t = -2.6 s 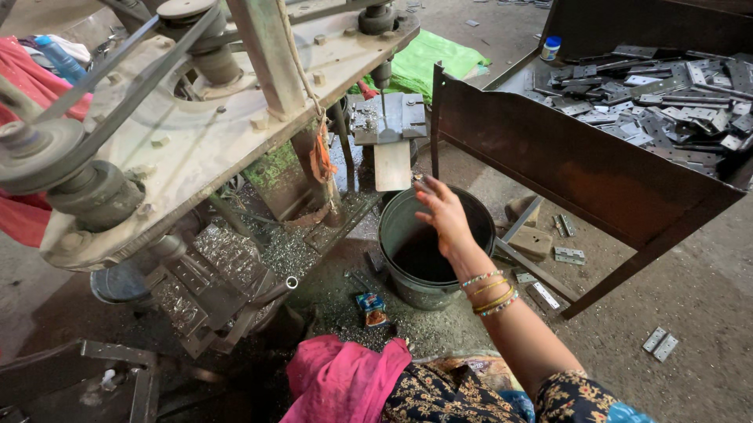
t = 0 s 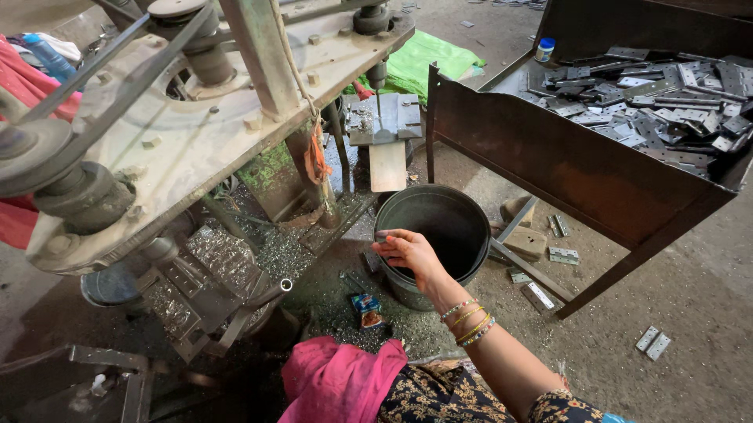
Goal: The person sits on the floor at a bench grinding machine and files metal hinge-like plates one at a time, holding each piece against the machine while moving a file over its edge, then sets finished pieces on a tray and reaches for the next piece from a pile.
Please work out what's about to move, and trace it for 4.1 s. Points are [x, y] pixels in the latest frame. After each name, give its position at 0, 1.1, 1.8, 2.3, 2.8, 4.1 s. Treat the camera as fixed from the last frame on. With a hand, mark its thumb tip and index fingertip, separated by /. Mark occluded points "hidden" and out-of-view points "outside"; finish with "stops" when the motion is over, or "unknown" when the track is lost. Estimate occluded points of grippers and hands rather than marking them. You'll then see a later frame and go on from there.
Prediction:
right hand: [390, 237]/[380, 235] [388, 246]/[376, 246] [383, 250]/[372, 252] [380, 252]/[367, 255] [362, 324]/[344, 322] outside

